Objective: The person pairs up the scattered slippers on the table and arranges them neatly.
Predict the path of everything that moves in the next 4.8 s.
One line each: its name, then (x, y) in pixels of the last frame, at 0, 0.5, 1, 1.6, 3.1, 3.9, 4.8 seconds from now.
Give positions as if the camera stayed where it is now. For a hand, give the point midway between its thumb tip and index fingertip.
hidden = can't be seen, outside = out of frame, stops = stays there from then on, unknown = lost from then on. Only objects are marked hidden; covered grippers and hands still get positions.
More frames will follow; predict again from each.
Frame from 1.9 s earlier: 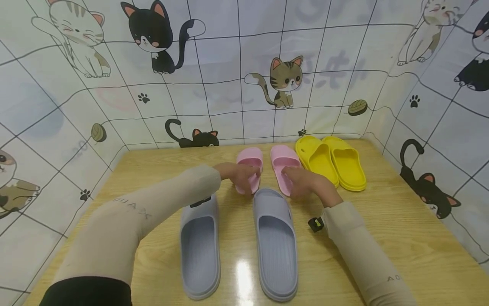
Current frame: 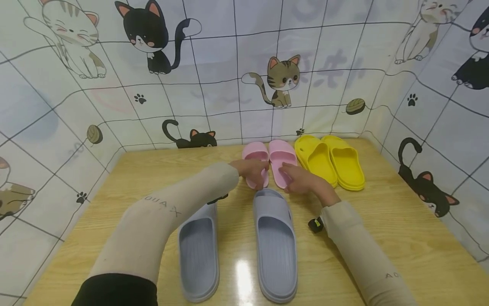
grey slipper: (199, 244) (199, 244) (199, 244) (199, 244) (198, 243) (197, 238) (200, 219)
grey slipper: (276, 243) (276, 243) (276, 243) (276, 243) (273, 244) (256, 232) (239, 209)
left hand: (267, 179) (269, 178) (268, 178) (264, 172) (199, 210) (199, 208) (198, 195)
right hand: (285, 179) (286, 178) (285, 178) (280, 177) (265, 213) (247, 206) (235, 188)

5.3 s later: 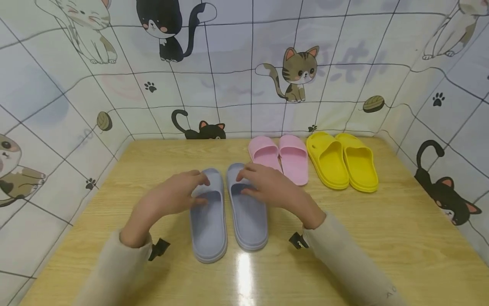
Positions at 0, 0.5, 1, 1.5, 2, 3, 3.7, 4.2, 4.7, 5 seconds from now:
grey slipper: (208, 213) (208, 213) (209, 213) (210, 207) (210, 201) (209, 195) (208, 187) (208, 185) (208, 181) (207, 179)
grey slipper: (248, 205) (248, 206) (247, 205) (244, 201) (243, 196) (241, 188) (239, 182) (238, 179) stops
left hand: (211, 196) (220, 246) (220, 247) (222, 235) (224, 223) (223, 214) (221, 208) (222, 206) (222, 201) (221, 201)
right hand: (244, 190) (248, 231) (249, 232) (246, 225) (243, 219) (241, 214) (239, 210) (240, 207) stops

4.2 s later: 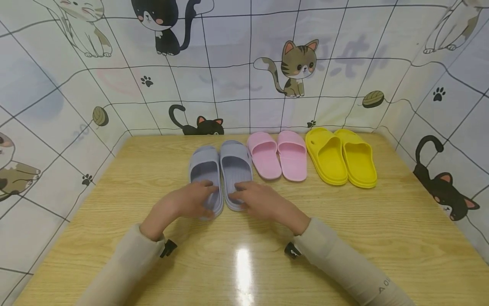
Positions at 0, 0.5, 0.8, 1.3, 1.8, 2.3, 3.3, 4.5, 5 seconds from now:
grey slipper: (206, 181) (205, 177) (205, 175) (205, 172) (205, 170) (204, 170) (205, 164) stops
grey slipper: (236, 175) (236, 173) (236, 172) (235, 170) (235, 170) (234, 169) (234, 164) hidden (234, 159)
left hand: (220, 202) (220, 198) (219, 197) (217, 194) (215, 195) (219, 201) (214, 195) (210, 195) (210, 195)

